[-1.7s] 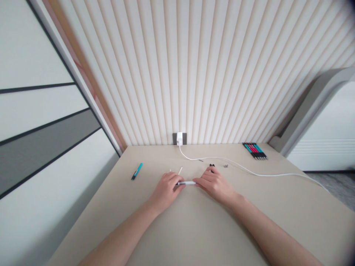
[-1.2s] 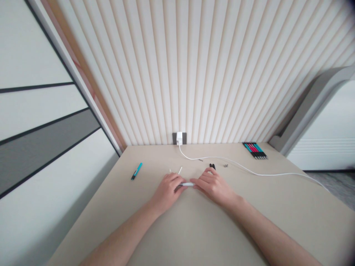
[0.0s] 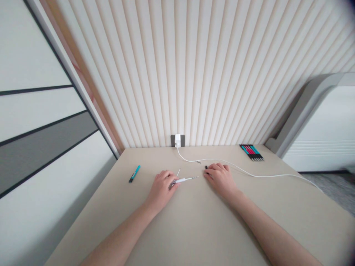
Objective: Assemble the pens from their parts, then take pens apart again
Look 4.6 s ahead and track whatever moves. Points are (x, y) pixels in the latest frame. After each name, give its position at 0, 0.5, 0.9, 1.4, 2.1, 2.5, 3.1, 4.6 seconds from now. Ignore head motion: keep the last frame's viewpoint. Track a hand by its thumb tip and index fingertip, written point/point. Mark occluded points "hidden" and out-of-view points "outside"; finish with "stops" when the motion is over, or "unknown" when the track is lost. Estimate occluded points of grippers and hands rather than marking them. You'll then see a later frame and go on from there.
black pen grip: (206, 168) (205, 169) (204, 167) (202, 169) (199, 170) (193, 176) (190, 182) (191, 182)
right hand: (205, 173)/(205, 174) (207, 170)/(204, 167) (205, 166)/(203, 167) (204, 168)/(203, 169) (202, 170)/(202, 170) (197, 178)/(197, 174) (194, 182)/(197, 188) (194, 184)/(190, 184)

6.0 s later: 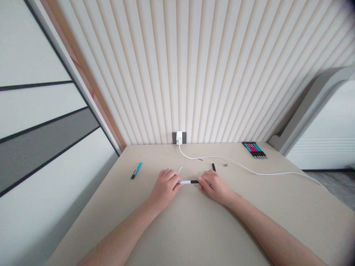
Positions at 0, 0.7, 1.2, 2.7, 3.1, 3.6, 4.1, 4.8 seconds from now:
white pen: (186, 182) (186, 182) (186, 182) (186, 177) (183, 174) stops
black pen grip: (195, 182) (194, 182) (193, 182) (196, 175) (193, 173) stops
metal pen tip: (224, 165) (224, 165) (224, 165) hidden (203, 169) (201, 173) stops
left hand: (183, 185)/(181, 184) (182, 185)/(180, 184) (183, 185)/(180, 185) (181, 180)/(180, 180) (178, 178)/(178, 177) (177, 176)/(179, 177) (177, 176)/(177, 176) (180, 177)/(178, 178)
right hand: (198, 179)/(201, 190) (197, 180)/(200, 191) (198, 181)/(199, 187) (226, 162)/(224, 164) (205, 169)/(202, 169) (202, 173)/(199, 172) (202, 173)/(200, 171) (200, 175)/(198, 175)

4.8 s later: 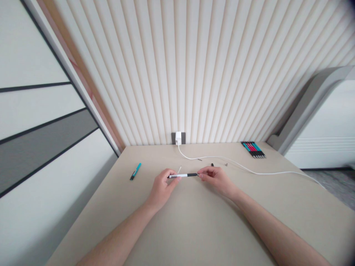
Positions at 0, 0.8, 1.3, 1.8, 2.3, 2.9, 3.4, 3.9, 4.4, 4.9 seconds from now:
right hand: (199, 175)/(197, 175) (200, 175)/(197, 175) (200, 176)/(197, 176) (199, 176)/(197, 177) (200, 175)/(198, 174) (199, 173)/(202, 183) (199, 176)/(196, 176) (200, 174)/(199, 178) (200, 174)/(199, 180) (201, 172)/(201, 177)

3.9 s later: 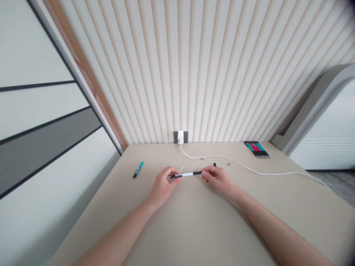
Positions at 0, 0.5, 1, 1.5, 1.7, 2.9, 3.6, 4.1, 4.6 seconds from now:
white pen: (186, 174) (186, 173) (188, 172) (188, 173) (190, 173) (191, 173) (190, 173) (189, 171) (249, 146)
black pen grip: (197, 173) (197, 173) (198, 171) (199, 171) (200, 173) (201, 172) (200, 172) (199, 171) (252, 151)
left hand: (181, 178)/(179, 176) (178, 175)/(178, 174) (178, 174)/(178, 172) (177, 174)/(178, 173) (178, 175)/(178, 174) (178, 176)/(177, 177) (178, 175)/(177, 176) (176, 173)/(176, 170) (177, 175)/(180, 176)
right hand: (202, 173)/(201, 177) (202, 173)/(201, 179) (204, 171)/(203, 176) (205, 169)/(205, 180) (207, 166)/(204, 178) (207, 170)/(210, 182) (207, 170)/(210, 182) (206, 169)/(207, 178) (257, 152)/(256, 157)

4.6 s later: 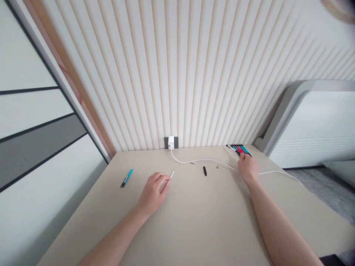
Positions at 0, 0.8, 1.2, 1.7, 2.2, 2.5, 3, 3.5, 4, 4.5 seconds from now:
teal pen barrel: (127, 178) (127, 178) (127, 178) (127, 178) (127, 178) (127, 178) (127, 178) (132, 172) (151, 169) (180, 192)
left hand: (168, 182)/(171, 182) (168, 182)/(170, 182) (168, 182)/(171, 183) (169, 183)/(172, 183) (169, 182)/(171, 184) (163, 180)/(165, 181) (163, 179)/(166, 179) (131, 176)/(131, 177) (147, 174)/(154, 167) (175, 194)/(181, 191)
right hand: (243, 155)/(241, 159) (239, 158)/(241, 163) (239, 159)/(240, 162) (240, 158)/(242, 162) (240, 158)/(242, 159) (235, 153)/(235, 151) (197, 172)/(194, 173) (200, 171)/(198, 172) (193, 181)/(192, 183) (181, 194)/(183, 194)

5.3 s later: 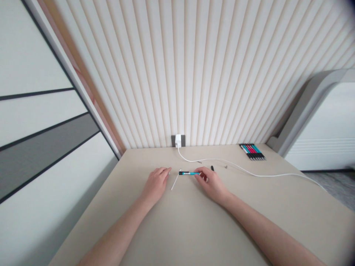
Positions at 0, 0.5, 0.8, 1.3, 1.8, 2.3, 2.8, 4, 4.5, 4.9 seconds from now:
teal pen barrel: (190, 174) (193, 174) (195, 174) (196, 181) (191, 186) (191, 181) (196, 175) (193, 180) (187, 191) (187, 189)
white ink refill: (176, 180) (176, 180) (176, 180) (176, 180) (176, 180) (176, 180) (177, 176) (180, 170) (177, 173) (185, 177)
small white pen plunger: (169, 174) (172, 175) (174, 176) (178, 178) hidden hidden hidden hidden hidden hidden
left hand: (166, 175)/(172, 169) (168, 176)/(171, 177) (170, 175)/(174, 175) (178, 181)/(180, 178) (182, 186)/(186, 183) (181, 184)/(182, 178) (173, 182)/(172, 184) (177, 176)/(179, 177) (180, 178)/(181, 179) (184, 183)/(186, 178)
right hand: (197, 175)/(194, 174) (199, 173)/(196, 170) (200, 174)/(196, 171) (193, 183)/(189, 179) (190, 190)/(184, 183) (190, 185)/(188, 181) (198, 174)/(197, 170) (195, 179)/(192, 175) (188, 190)/(185, 187) (188, 187)/(185, 183)

